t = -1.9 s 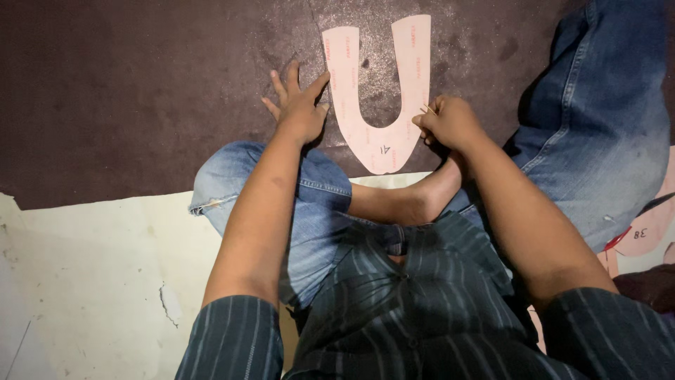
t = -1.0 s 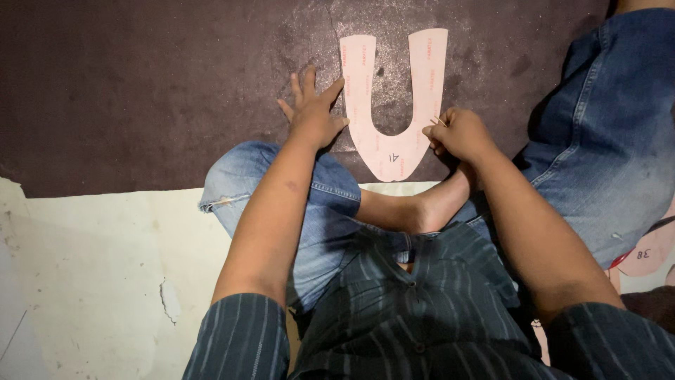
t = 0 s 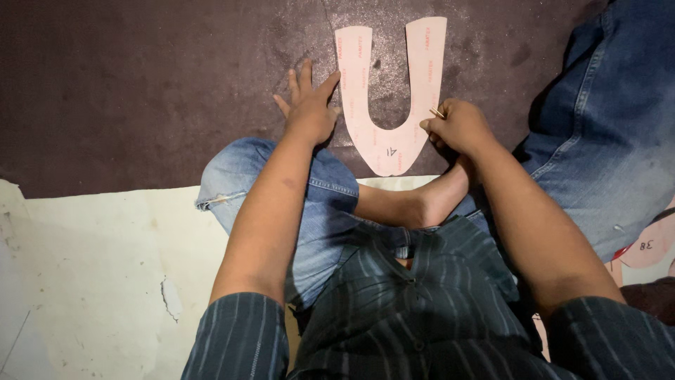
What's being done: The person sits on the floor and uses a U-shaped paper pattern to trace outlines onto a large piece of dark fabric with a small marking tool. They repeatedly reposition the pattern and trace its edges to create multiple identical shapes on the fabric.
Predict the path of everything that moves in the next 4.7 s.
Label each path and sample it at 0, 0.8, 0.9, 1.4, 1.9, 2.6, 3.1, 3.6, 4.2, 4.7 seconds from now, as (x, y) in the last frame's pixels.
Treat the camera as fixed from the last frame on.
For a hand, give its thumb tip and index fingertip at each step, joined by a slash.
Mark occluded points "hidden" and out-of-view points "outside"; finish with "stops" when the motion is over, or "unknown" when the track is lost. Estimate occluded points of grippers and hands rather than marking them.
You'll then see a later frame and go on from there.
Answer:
pink U-shaped paper pattern marked 41: (389, 142) (389, 143) (389, 144) (390, 143) (405, 147) (402, 150) (403, 142) (396, 129) (386, 119) (383, 118)
small thin marking tool: (437, 114) (436, 112) (436, 113) (438, 109) (329, 97) (316, 90) (312, 65) (313, 40) (313, 11) (310, 5)
left hand: (334, 114)/(339, 73) (346, 126)/(339, 74) (346, 125)/(338, 74) (353, 110)/(358, 100) (379, 138)/(361, 126) (379, 143)/(365, 127) (377, 132)/(363, 125) (365, 117)/(359, 108) (361, 88)/(360, 80) (360, 84)/(353, 65)
right hand: (425, 124)/(435, 128) (425, 124)/(436, 129) (424, 124)/(435, 128) (426, 124)/(447, 115) (334, 97)/(335, 94) (327, 97)/(327, 93) (325, 72)/(321, 66) (319, 45)/(320, 44) (314, 10)/(319, 11) (313, 3)/(317, 4)

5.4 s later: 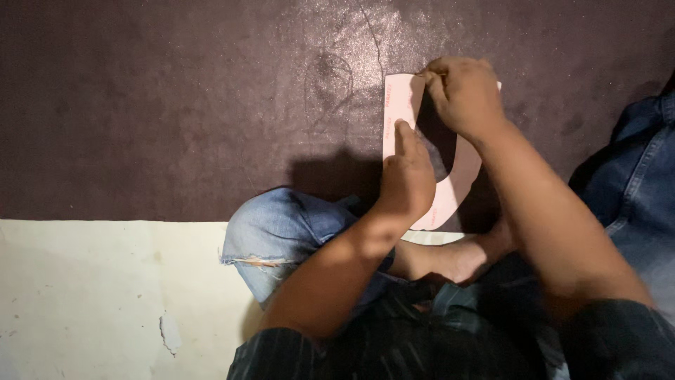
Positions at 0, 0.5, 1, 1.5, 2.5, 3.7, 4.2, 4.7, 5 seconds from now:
pink U-shaped paper pattern marked 41: (443, 194) (445, 196) (443, 196) (431, 204) (442, 247) (452, 225) (454, 225) (442, 233) (451, 225)
small thin marking tool: (423, 74) (429, 79) (425, 77) (417, 138) (428, 217) (490, 193) (495, 197) (441, 197) (480, 207)
left hand: (418, 150)/(400, 125) (420, 152)/(399, 127) (424, 154)/(419, 136) (411, 141)/(407, 128) (418, 177)/(421, 163) (422, 211)/(426, 152) stops
right hand: (428, 76)/(426, 73) (440, 80)/(440, 78) (431, 80)/(430, 78) (425, 140)/(424, 137) (442, 222)/(435, 208) (494, 197)/(490, 191) (506, 207)/(499, 197) (446, 204)/(444, 197) (486, 212)/(482, 206)

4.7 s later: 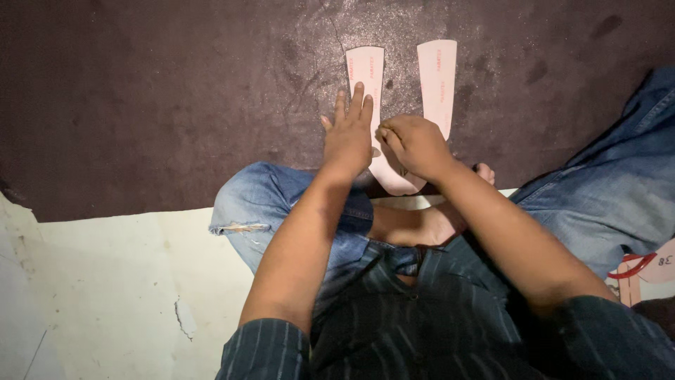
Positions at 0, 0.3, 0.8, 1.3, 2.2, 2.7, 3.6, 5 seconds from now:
pink U-shaped paper pattern marked 41: (394, 171) (401, 162) (403, 159) (407, 157) stops
small thin marking tool: (380, 131) (421, 139) (426, 118) (428, 66) (425, 44) (424, 32) (455, 27) (458, 65)
left hand: (374, 153)/(369, 96) (375, 154)/(368, 96) (377, 153)/(369, 95) (380, 111)/(375, 94) (391, 108)/(423, 73) (385, 118)/(420, 77) (382, 115)/(422, 74) (387, 112)/(422, 74)
right hand: (383, 135)/(384, 132) (425, 141)/(424, 138) (433, 122)/(431, 119) (434, 69)/(431, 69) (433, 39)/(430, 39) (432, 31)/(432, 28) (457, 29)/(457, 25) (460, 66)/(463, 66)

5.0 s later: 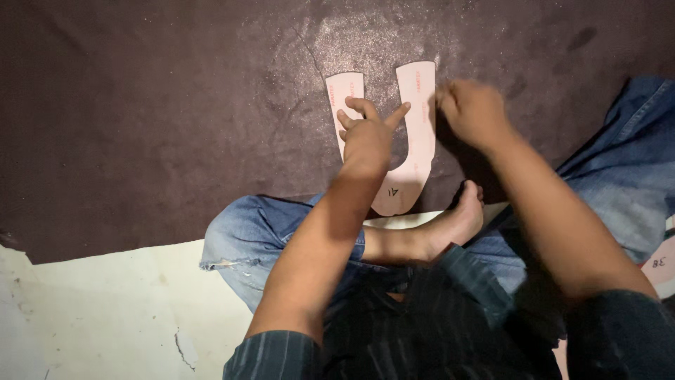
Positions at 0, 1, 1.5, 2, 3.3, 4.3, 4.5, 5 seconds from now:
small thin marking tool: (439, 93) (433, 184) (439, 120) (433, 188) (411, 221) (384, 229) (385, 229) (399, 229)
left hand: (372, 141)/(404, 101) (367, 146)/(405, 106) (368, 144)/(405, 107) (359, 151)/(391, 112) (363, 186)/(359, 124) stops
right hand: (440, 94)/(443, 93) (434, 200)/(429, 192) (442, 124)/(443, 116) (431, 199)/(429, 193) (422, 230)/(413, 220) (395, 242)/(385, 235) (395, 243)/(387, 232) (410, 242)/(401, 230)

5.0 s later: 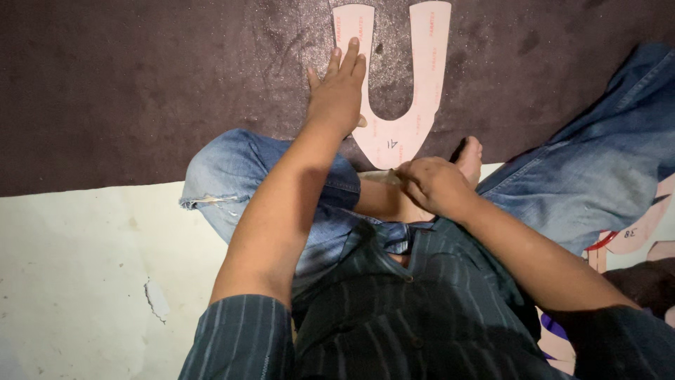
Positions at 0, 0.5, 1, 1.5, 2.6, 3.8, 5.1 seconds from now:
pink U-shaped paper pattern marked 41: (391, 133) (392, 133) (391, 127) (390, 132) (390, 132) (419, 111) (404, 126)
small thin marking tool: (395, 172) (391, 169) (363, 149) (368, 162) (378, 168) (342, 110) outside
left hand: (358, 126)/(362, 54) (358, 127)/(363, 56) (354, 119)/(363, 56) (351, 119)/(362, 56) (348, 111)/(361, 56) (404, 138)/(391, 108) (385, 121)/(369, 96)
right hand: (406, 185)/(398, 173) (403, 182)/(394, 170) (368, 154)/(369, 152) (378, 174)/(371, 166) (383, 175)/(375, 163) (348, 118)/(348, 117) outside

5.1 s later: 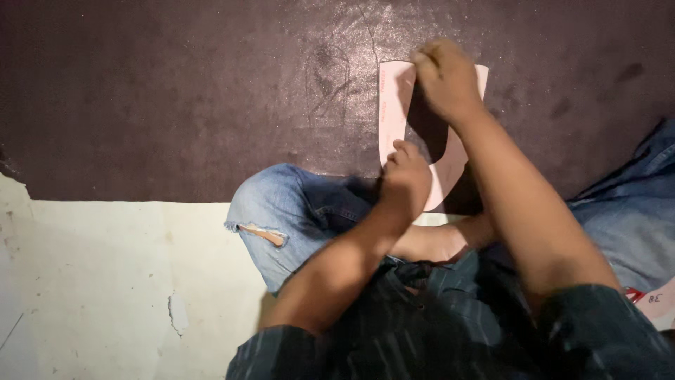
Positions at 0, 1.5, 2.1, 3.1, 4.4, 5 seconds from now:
pink U-shaped paper pattern marked 41: (438, 177) (484, 48) stops
small thin marking tool: (417, 56) (548, 143) (530, 139) stops
left hand: (420, 171)/(407, 148) (410, 130)/(416, 94) (410, 139)/(420, 111) (405, 138)/(420, 111) (419, 147)/(421, 114) (417, 148)/(420, 114)
right hand: (419, 57)/(421, 57) (532, 152)/(535, 147) (514, 143)/(521, 144) (511, 147)/(523, 144) (514, 145)/(523, 129) (509, 147)/(523, 130)

